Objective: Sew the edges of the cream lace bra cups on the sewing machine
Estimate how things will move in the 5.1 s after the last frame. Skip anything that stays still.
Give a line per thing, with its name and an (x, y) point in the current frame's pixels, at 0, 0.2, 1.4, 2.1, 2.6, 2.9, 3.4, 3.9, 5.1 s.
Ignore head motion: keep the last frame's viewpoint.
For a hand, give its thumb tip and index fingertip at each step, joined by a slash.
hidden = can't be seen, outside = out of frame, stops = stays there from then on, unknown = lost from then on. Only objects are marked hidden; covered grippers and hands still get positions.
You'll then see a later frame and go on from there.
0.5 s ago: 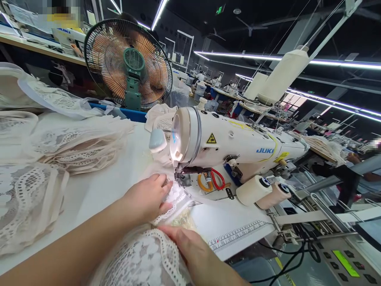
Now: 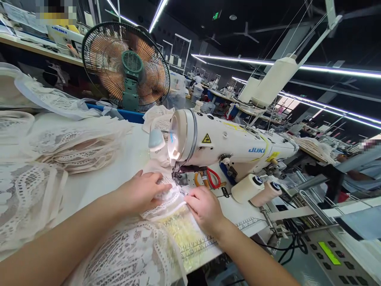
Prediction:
cream lace bra: (146, 238) (146, 237) (144, 231) (143, 223) (141, 220) (148, 215) (156, 213) (159, 211) (161, 195)
left hand: (155, 199)/(169, 192) (165, 210)/(171, 217) (165, 191)/(167, 193) (158, 178)/(160, 176) (169, 190)/(161, 194) (155, 183)/(159, 186) (157, 187)/(164, 188) (161, 186)/(165, 187) (154, 219)/(150, 177)
right hand: (189, 202)/(184, 205) (183, 212)/(183, 217) (185, 208)/(175, 197) (185, 208)/(177, 199) (184, 226)/(183, 201) (171, 223)/(166, 230) (180, 210)/(174, 208) (181, 207)/(178, 211) (181, 209)/(176, 201)

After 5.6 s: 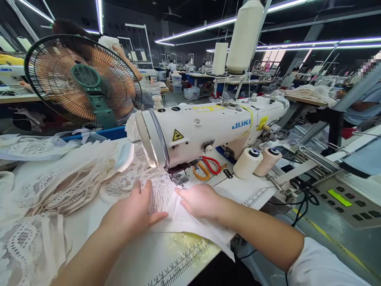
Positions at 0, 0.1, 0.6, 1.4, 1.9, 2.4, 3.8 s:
cream lace bra: (162, 195) (162, 193) (161, 192) (158, 190) (157, 185) (155, 184) (145, 174)
left hand: (159, 207)/(147, 181) (159, 212)/(149, 184) (152, 198)/(149, 172) (149, 194)/(138, 175) (148, 189)/(135, 171) (187, 233)/(187, 226) (159, 208)/(173, 194)
right hand: (181, 202)/(176, 190) (181, 202)/(176, 189) (180, 204)/(176, 190) (180, 204)/(178, 192) (182, 205)/(178, 193) (211, 231)/(207, 230) (183, 208)/(178, 193)

